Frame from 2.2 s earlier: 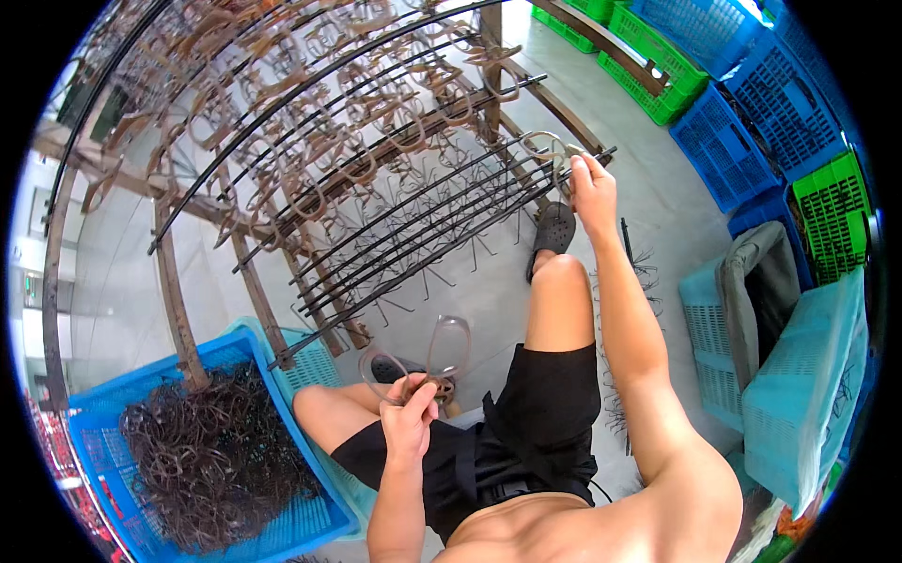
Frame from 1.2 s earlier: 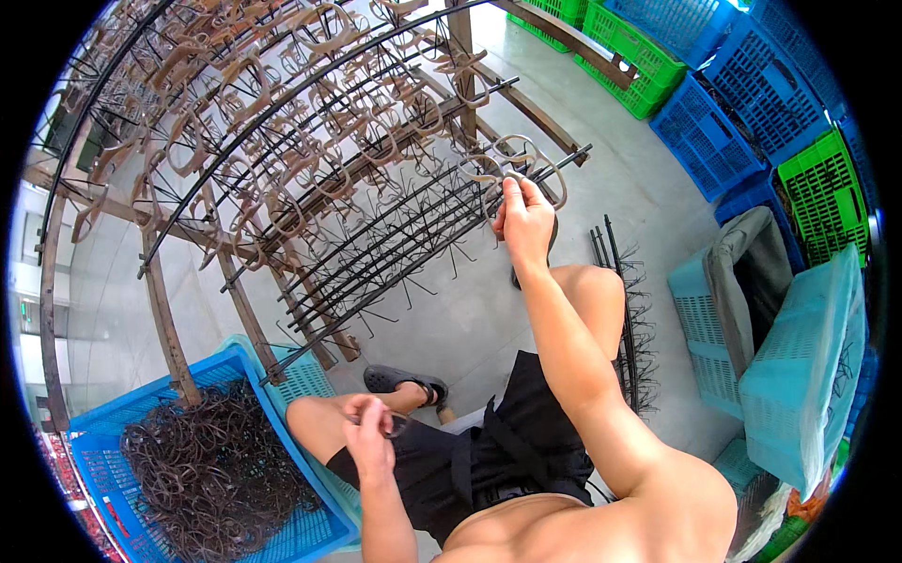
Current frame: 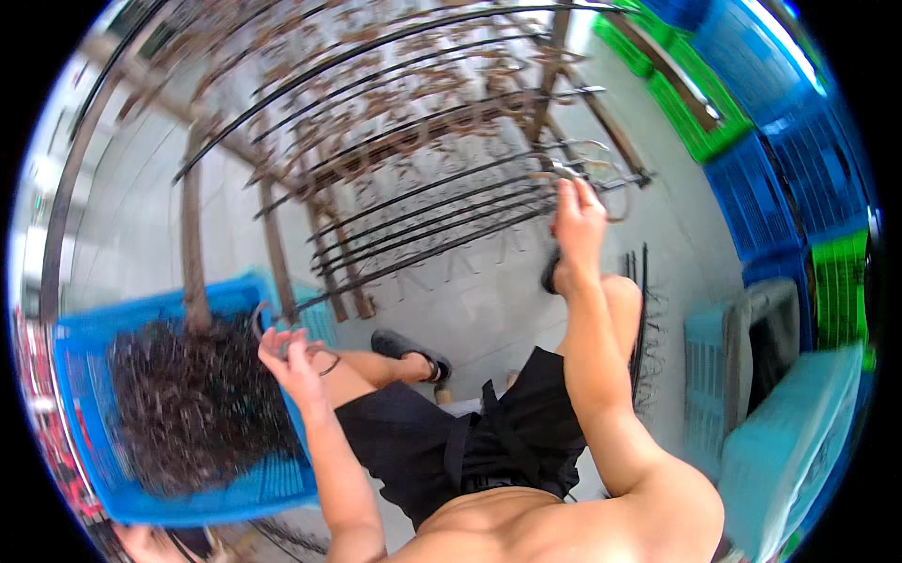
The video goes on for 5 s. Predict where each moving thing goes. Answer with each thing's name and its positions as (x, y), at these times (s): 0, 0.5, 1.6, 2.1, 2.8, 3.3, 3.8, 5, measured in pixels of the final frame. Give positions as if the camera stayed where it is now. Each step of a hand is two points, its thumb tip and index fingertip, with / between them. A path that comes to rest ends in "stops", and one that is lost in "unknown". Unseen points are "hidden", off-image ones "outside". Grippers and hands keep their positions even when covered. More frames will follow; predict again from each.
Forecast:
brown eyeglass frame: (561, 180) (570, 200) stops
brown eyeglass frame: (293, 342) (390, 392) (502, 208) (501, 212) (515, 204) (499, 218) stops
brown eyeglass frame: hidden hidden hidden hidden (256, 412) (324, 406) (363, 365) (438, 228)
brown eyeglass frame: hidden hidden hidden hidden (250, 423) (320, 406) (345, 379) (389, 309)
left hand: (293, 337)/(272, 328) (396, 411)/(373, 383) (249, 370)/(250, 370) (227, 379)/(234, 375) (214, 440)/(226, 437) (270, 414)/(282, 410) (310, 394)/(322, 381) (377, 277)/(371, 263)
right hand: (564, 183)/(559, 184) (409, 383)/(398, 367) (523, 203)/(511, 216) (514, 202)/(508, 207) (526, 198)/(523, 200) (509, 230)/(535, 210) (400, 359)/(416, 317) (470, 224)/(466, 234)

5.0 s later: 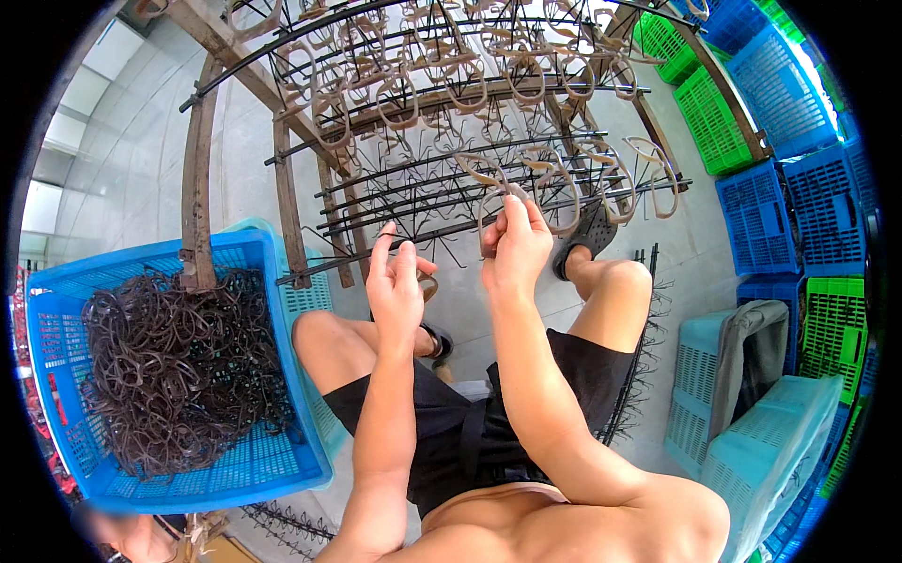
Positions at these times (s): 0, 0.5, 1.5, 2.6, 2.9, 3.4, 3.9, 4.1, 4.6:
brown eyeglass frame: (490, 197) (467, 208) (483, 217) stops
brown eyeglass frame: (414, 281) (408, 282) (425, 304) (395, 222) (403, 224) (423, 232) (416, 236) stops
left hand: (406, 245)/(396, 229) (398, 246)/(404, 237) (341, 339)/(346, 335) (391, 255)/(402, 247) (395, 249)/(400, 247) (398, 264)/(396, 260) (186, 310)/(179, 294) (201, 332)/(194, 320) (259, 392)/(257, 386)
right hand: (514, 197)/(509, 207) (484, 206)/(477, 206) (436, 338)/(441, 292) (414, 234)/(413, 234) (427, 228)/(422, 231) (452, 216)/(448, 226) (454, 259)/(479, 225) (395, 318)/(394, 287) (273, 378)/(271, 361)

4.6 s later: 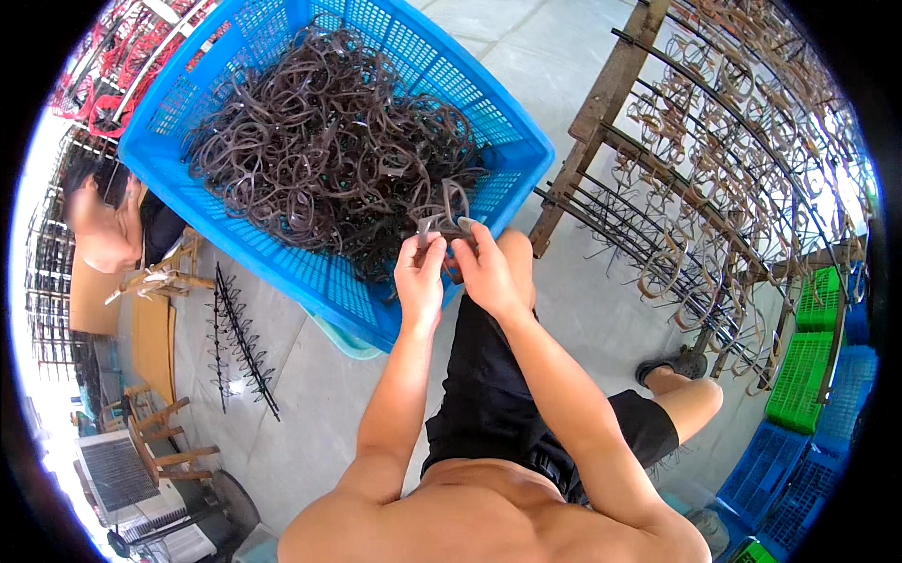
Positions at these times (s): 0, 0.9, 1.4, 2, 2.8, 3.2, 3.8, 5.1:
brown eyeglass frame: (444, 225) (509, 260) (551, 214) (621, 232) (615, 220) (602, 212) (604, 215) hidden
brown eyeglass frame: hidden hidden (502, 219) (559, 190) (579, 188) (584, 188) (582, 195) (542, 283)
left hand: (437, 239)/(436, 234) (467, 235)/(464, 224) (519, 270)/(517, 263) (584, 233)/(586, 223) (582, 218)/(582, 220) (582, 219)/(583, 226) (581, 216)/(583, 226) (485, 302)/(512, 317)
right hand: (459, 242)/(462, 229) (536, 249)/(539, 247) (567, 251)/(556, 234) (632, 244)/(625, 244) (611, 235)/(602, 234) (603, 229)/(595, 230) (606, 229)/(603, 227) (576, 305)/(572, 300)

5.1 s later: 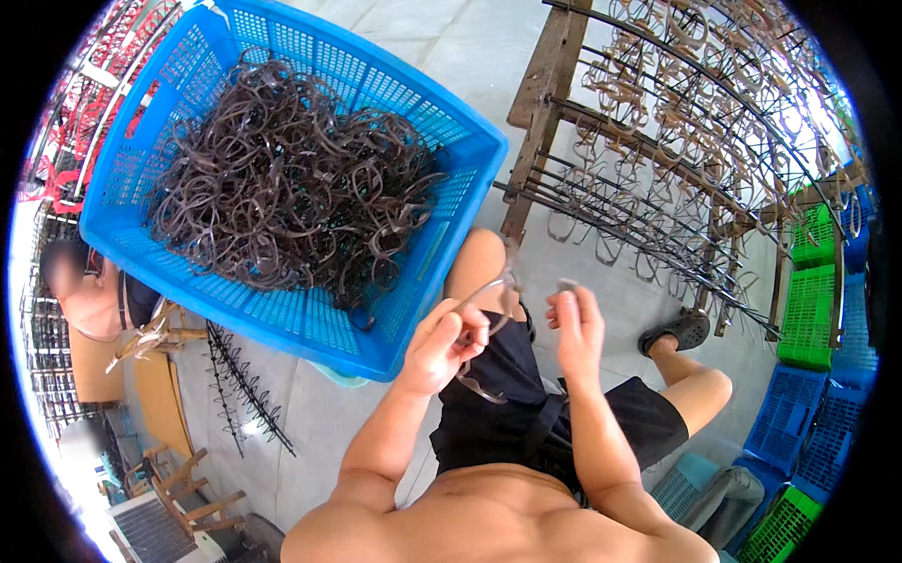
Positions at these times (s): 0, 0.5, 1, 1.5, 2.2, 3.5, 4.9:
black metal rod with wire hooks: (654, 252) (654, 252) (678, 276) (678, 275) (672, 273) (646, 257) (646, 257)
brown eyeglass frame: (489, 303) (614, 344) (772, 323) (774, 317) (769, 313) (776, 323) (776, 323)
brown eyeglass frame: (476, 377) (519, 378) (520, 279) (534, 275) (533, 281) (578, 343) (750, 310)
left hand: (450, 318)/(484, 327) (545, 306)/(557, 320) (541, 196)/(532, 187) (543, 194)/(542, 202) (547, 197)/(544, 208) (511, 239)/(537, 255) (379, 183)/(379, 185)
right hand: (555, 298)/(551, 292) (651, 352)/(643, 344) (776, 344)/(771, 343) (777, 336)/(774, 334) (771, 327)/(764, 327) (600, 341)/(616, 300) (765, 327)/(760, 323)

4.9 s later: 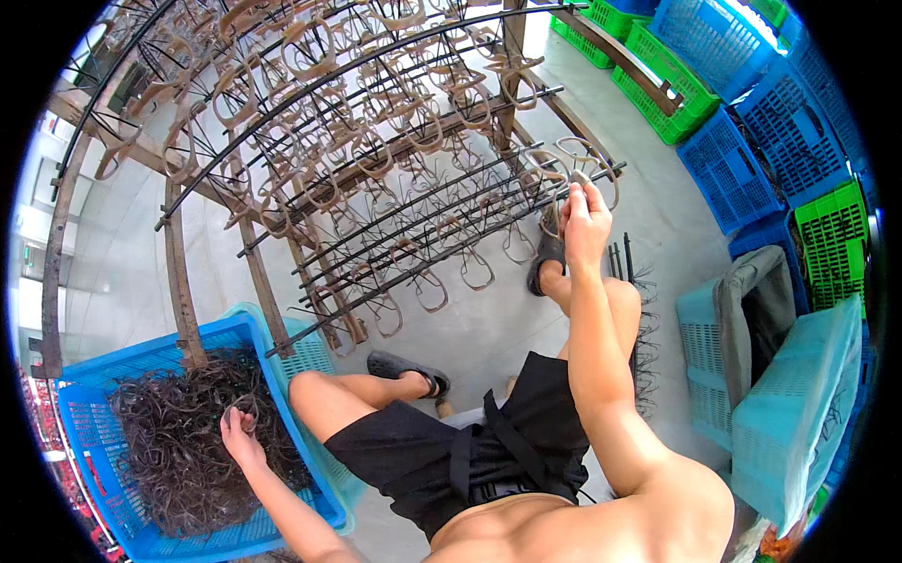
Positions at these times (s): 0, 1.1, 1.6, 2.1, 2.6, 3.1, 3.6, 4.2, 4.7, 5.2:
black metal rod with wire hooks: (444, 256) (444, 256) (444, 256) (444, 256) (444, 256) (444, 257) (440, 258) (437, 260) (435, 259) (400, 284)
brown eyeglass frame: (240, 415) (235, 417) (240, 415) (294, 422) (448, 250) (499, 206) (486, 214) (472, 219) (485, 210) (492, 220)
brown eyeglass frame: hidden hidden (247, 434) (259, 413) (244, 411) (264, 345) (289, 332) (308, 315) (300, 314) (361, 365)
left hand: (231, 409)/(234, 408) (230, 427)/(221, 415) (224, 460)/(223, 454) (257, 466)/(260, 465) (298, 405)/(291, 392) (301, 344)/(289, 338) (302, 337)/(297, 330) (302, 334)/(306, 330) (294, 339)/(292, 331) (322, 414)/(322, 407)
right hand: (578, 186)/(570, 187) (545, 192)/(538, 189) (558, 184)/(560, 180) (318, 412)/(314, 374) (455, 269)/(448, 268) (522, 209)/(514, 214) (510, 209)/(500, 210) (492, 220)/(490, 207) (499, 211)/(497, 199) (383, 371)/(377, 349)

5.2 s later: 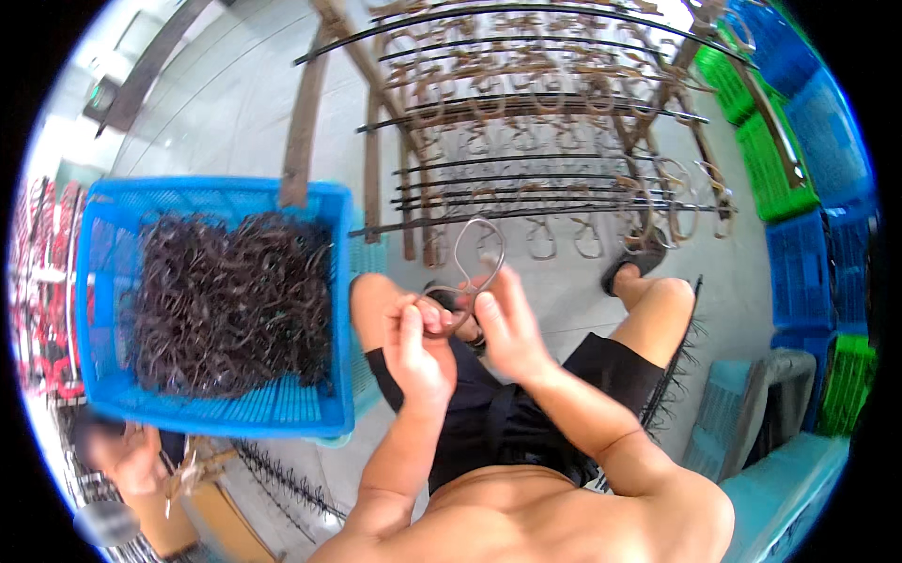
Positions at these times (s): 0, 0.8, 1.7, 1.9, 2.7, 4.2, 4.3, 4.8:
brown eyeglass frame: (472, 274) (565, 188) (551, 189) (558, 195) (585, 189) (571, 203) stops
brown eyeglass frame: hidden hidden hidden hidden (313, 294) (511, 201) stops
left hand: (405, 310)/(409, 303) (400, 218)/(410, 214) (414, 227)/(423, 221) (414, 226)/(423, 221) (327, 297)/(310, 302) (411, 222)/(406, 211) (413, 222)/(411, 213) (418, 226)/(416, 220)
right hand: (492, 289)/(490, 266) (590, 185)/(579, 192) (566, 197)/(563, 196) (574, 195)/(571, 196) (568, 193)/(593, 180) (526, 205)/(519, 213) (527, 205)/(520, 213) (526, 198)/(515, 208)

